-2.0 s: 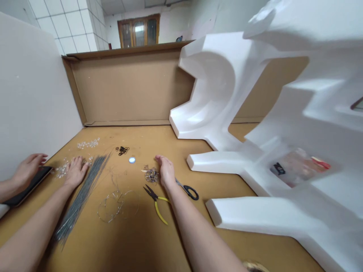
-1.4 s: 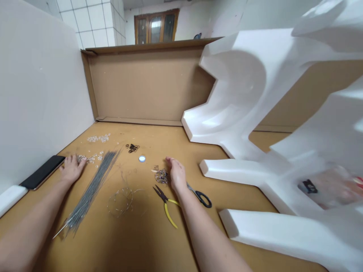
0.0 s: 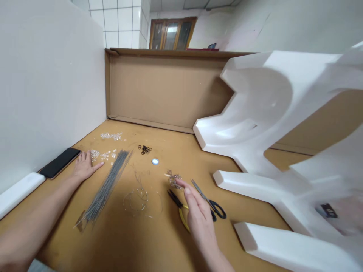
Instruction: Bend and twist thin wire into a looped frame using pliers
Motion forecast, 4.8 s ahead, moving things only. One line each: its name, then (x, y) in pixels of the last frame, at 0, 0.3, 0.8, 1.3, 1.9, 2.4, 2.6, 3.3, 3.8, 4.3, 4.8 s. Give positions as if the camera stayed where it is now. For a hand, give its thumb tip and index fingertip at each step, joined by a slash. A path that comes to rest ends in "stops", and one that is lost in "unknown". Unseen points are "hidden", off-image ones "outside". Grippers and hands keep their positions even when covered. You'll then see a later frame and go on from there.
cluster of small clear beads: (100, 155) (102, 154) (106, 151) (109, 149) (111, 149) (110, 146) (112, 150) (111, 146) (114, 139) stops
left hand: (103, 162)/(89, 151) (105, 158)/(93, 149) (109, 152)/(100, 146) (109, 149)/(102, 147) (105, 156)/(99, 149) (109, 144)/(105, 139) (114, 155)/(112, 145) (107, 145)/(106, 142) (103, 152)/(107, 151) (84, 155)/(87, 155) (92, 151)/(96, 150)
right hand: (184, 187)/(174, 179) (178, 193)/(169, 185) (174, 198)/(166, 187) (171, 200)/(164, 188) (169, 201)/(162, 189) (168, 202)/(161, 190) (167, 202)/(159, 191) (167, 204)/(159, 193) (166, 204)/(159, 193) stops

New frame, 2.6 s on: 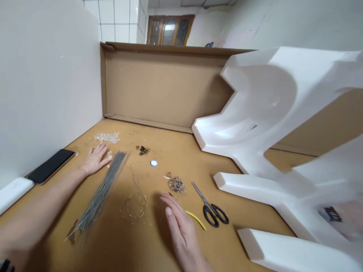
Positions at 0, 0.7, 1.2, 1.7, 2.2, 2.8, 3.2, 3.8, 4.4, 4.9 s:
round white and blue cap: (154, 163) (154, 163) (154, 163) (154, 163) (154, 163) (154, 163) (154, 163) (155, 163) (112, 145) (94, 146)
cluster of small clear beads: (108, 151) (106, 147) (108, 140) stops
left hand: (109, 156)/(107, 146) (102, 146)/(101, 143) (97, 154)/(102, 152) (77, 157)/(81, 157) (86, 152)/(90, 151) (103, 149)/(107, 150) (111, 150)/(116, 150) (155, 167)/(155, 164) (113, 148)/(113, 146) (84, 146)/(82, 144)

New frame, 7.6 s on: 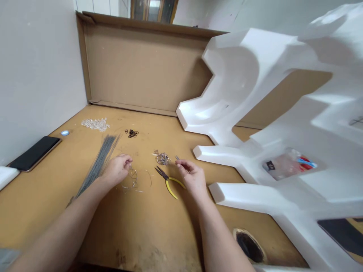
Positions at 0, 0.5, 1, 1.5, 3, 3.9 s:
left hand: (128, 164)/(132, 164) (125, 164)/(129, 165) (128, 169)/(129, 171) (127, 170)/(129, 171) (130, 164)/(127, 166) (134, 160)/(129, 164)
right hand: (177, 163)/(173, 163) (161, 169)/(158, 170) (143, 171)/(139, 172) (143, 170)/(138, 173) (141, 172)/(142, 176) (142, 170)/(144, 173)

